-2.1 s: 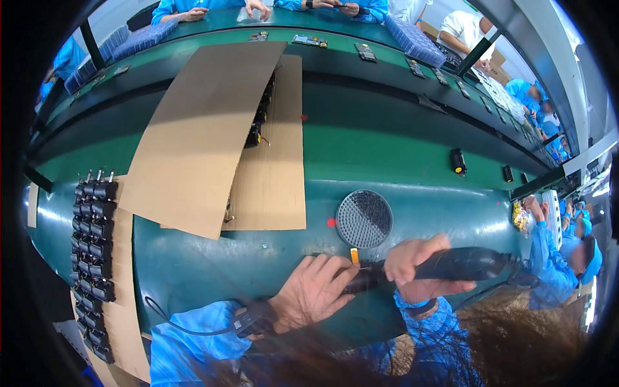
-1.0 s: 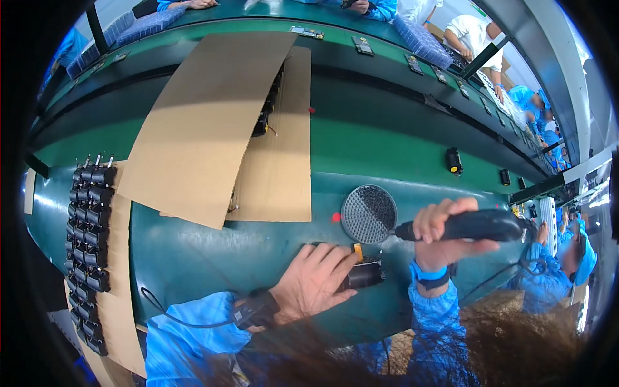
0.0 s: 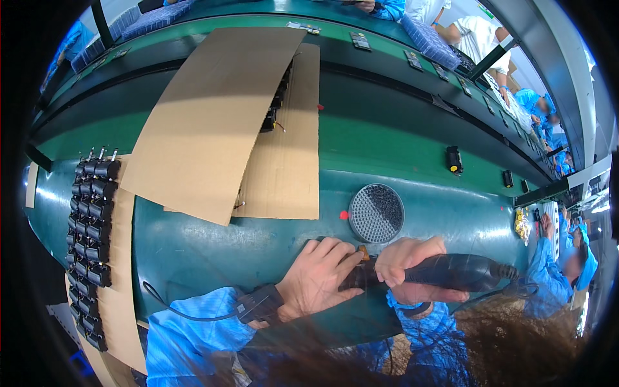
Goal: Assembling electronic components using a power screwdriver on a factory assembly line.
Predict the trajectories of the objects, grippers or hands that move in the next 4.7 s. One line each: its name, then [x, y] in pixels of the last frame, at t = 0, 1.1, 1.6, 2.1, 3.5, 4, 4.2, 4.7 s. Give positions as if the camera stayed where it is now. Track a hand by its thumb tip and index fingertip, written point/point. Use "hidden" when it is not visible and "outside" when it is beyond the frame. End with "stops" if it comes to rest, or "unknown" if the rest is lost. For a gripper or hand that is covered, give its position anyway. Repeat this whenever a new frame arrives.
black power screwdriver: [447, 272] [482, 246] [485, 241] [482, 238] [475, 236] [473, 240] [478, 240] [454, 214]
black component with orange ribbon cable: [360, 276] [326, 286] [185, 302] [102, 305] [101, 299] stops
black component with orange ribbon cable: [454, 160] [454, 160] [454, 160] [454, 160] [408, 159] [378, 276] [376, 274] [372, 273]
left hand: [358, 291]/[361, 254] [311, 299]/[316, 261] [201, 306]/[178, 271] [119, 309]/[95, 291] [378, 173]/[389, 145] [357, 288]/[367, 256] [353, 288]/[367, 254] [357, 293]/[370, 258]
right hand: [471, 306]/[414, 262] [508, 261]/[475, 236] [504, 253]/[474, 231] [499, 247]/[470, 228] [482, 248]/[451, 224] [479, 254]/[452, 224] [494, 257]/[458, 223] [485, 242]/[431, 200]

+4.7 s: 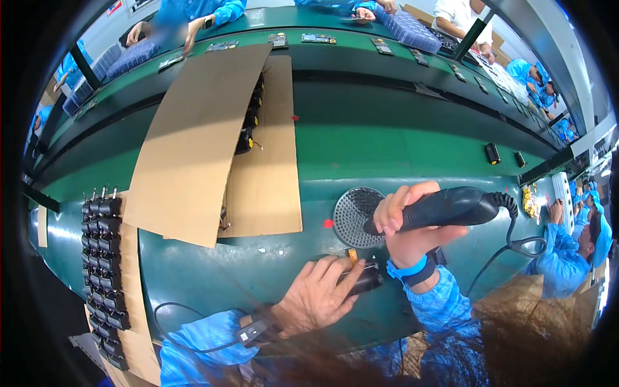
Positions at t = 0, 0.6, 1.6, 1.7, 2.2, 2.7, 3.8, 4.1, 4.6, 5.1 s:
black power screwdriver: [435, 210] [422, 201] [444, 259] [442, 259] [441, 275] [436, 217] [442, 275] [434, 274] [426, 273] hidden
black component with orange ribbon cable: [362, 279] [363, 277] [359, 280] [359, 280] [357, 280] [362, 279] [358, 282] [357, 283] [350, 285] [354, 281]
left hand: [353, 298]/[361, 263] [354, 299]/[360, 264] [353, 297]/[356, 261] [353, 297]/[356, 261] [353, 298]/[355, 259] [356, 298]/[356, 260] [356, 298]/[354, 258] [357, 299]/[354, 259] [353, 296]/[351, 257] [355, 283]/[350, 252]
right hand: [474, 236]/[409, 198] [459, 222]/[396, 192] [486, 288]/[420, 250] [485, 290]/[417, 251] [463, 306]/[402, 266] [481, 244]/[416, 202] [489, 304]/[420, 266] [473, 307]/[405, 265] [455, 308]/[386, 272] [512, 246]/[464, 223]

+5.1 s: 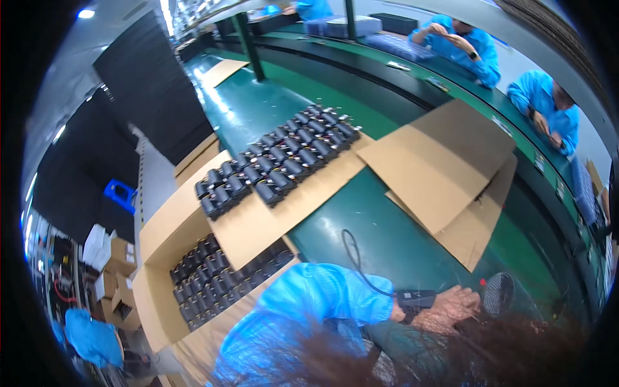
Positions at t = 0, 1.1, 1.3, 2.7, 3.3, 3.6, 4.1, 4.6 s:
black component with orange ribbon cable: [469, 326] [260, 221] [249, 222] [239, 223] [239, 223] [239, 223] hidden hidden
black component with orange ribbon cable: [563, 300] [563, 300] [563, 300] [563, 300] [563, 300] [563, 300] [551, 294] [538, 307]
brown cardboard sheet: [440, 163] [440, 163] [440, 163] [464, 163] [466, 167] [475, 178] stops
left hand: [455, 333]/[476, 310] [266, 232]/[256, 200] [256, 228]/[247, 201] [439, 221]/[466, 200] [439, 222]/[467, 205] [447, 271]/[477, 226] [539, 284]/[554, 288] [504, 308]/[527, 288]
right hand: [549, 367]/[544, 333] [554, 356]/[551, 331] [555, 355]/[553, 330] [535, 345]/[528, 322] [536, 346]/[529, 323] [537, 347]/[531, 322] [538, 341]/[528, 320] [541, 339]/[534, 322]

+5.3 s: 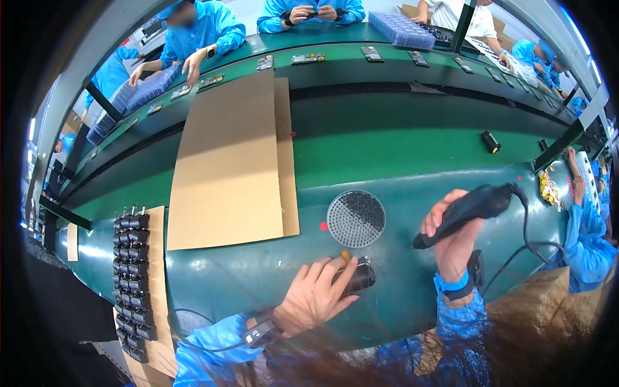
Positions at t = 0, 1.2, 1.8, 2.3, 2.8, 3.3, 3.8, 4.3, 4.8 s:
black power screwdriver: [463, 213] [416, 197] [400, 187] [398, 191] [432, 249] [424, 257] [423, 261] [418, 259] [420, 254]
right hand: [489, 220]/[447, 196] [466, 222]/[393, 188] [439, 203]/[378, 183] [432, 209]/[374, 188] [495, 273]/[418, 237] [475, 288]/[402, 248] [473, 297]/[399, 252] [457, 300]/[386, 255] [467, 295]/[389, 252]

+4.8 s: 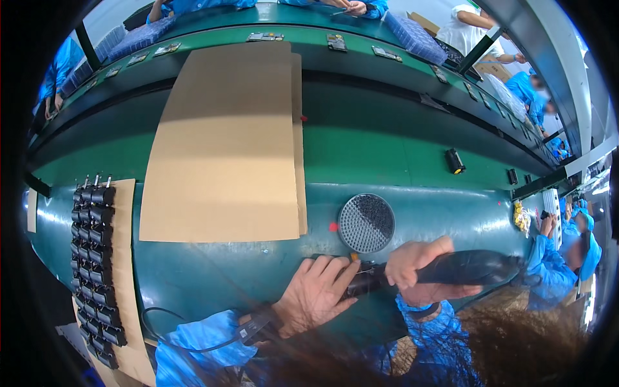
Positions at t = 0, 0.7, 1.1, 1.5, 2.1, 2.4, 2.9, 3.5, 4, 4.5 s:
black power screwdriver: [452, 268] [436, 235] [433, 248] [448, 284] [440, 285] [436, 287] [442, 274] [478, 247] stops
black component with orange ribbon cable: [362, 281] [364, 280] [363, 282] [362, 282] [357, 283] [354, 283] [355, 280] [272, 297] [263, 300] [272, 293]
left hand: [352, 299]/[357, 264] [352, 302]/[356, 266] [352, 302]/[353, 261] [351, 302]/[352, 261] [352, 301]/[352, 262] [350, 301]/[351, 261] [350, 297]/[350, 257] [287, 313]/[276, 283] [266, 310]/[253, 273] [294, 310]/[284, 282]
right hand: [485, 303]/[425, 265] [470, 266]/[408, 226] [463, 285]/[404, 241] [471, 307]/[423, 284] [461, 320]/[402, 280] [450, 320]/[392, 282] [476, 301]/[414, 269] [508, 257]/[474, 234] stops

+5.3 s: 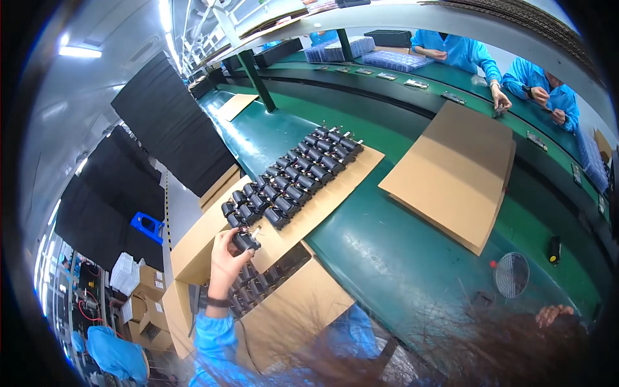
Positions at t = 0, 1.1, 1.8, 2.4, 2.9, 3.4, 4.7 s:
black power screwdriver: [561, 324] [550, 307] [552, 310] [553, 312] [554, 280] [548, 273] [539, 312]
black component with orange ribbon cable: [554, 250] [550, 241] [497, 292] [486, 306] stops
left hand: [249, 254]/[239, 230] [526, 248]/[547, 235] [480, 297]/[500, 273] [466, 320]/[487, 300] stops
right hand: [567, 341]/[560, 314] [551, 313]/[539, 296] [554, 314]/[541, 298] [555, 320]/[544, 303] [566, 304]/[545, 268] [560, 294]/[543, 260] [549, 342]/[533, 300]

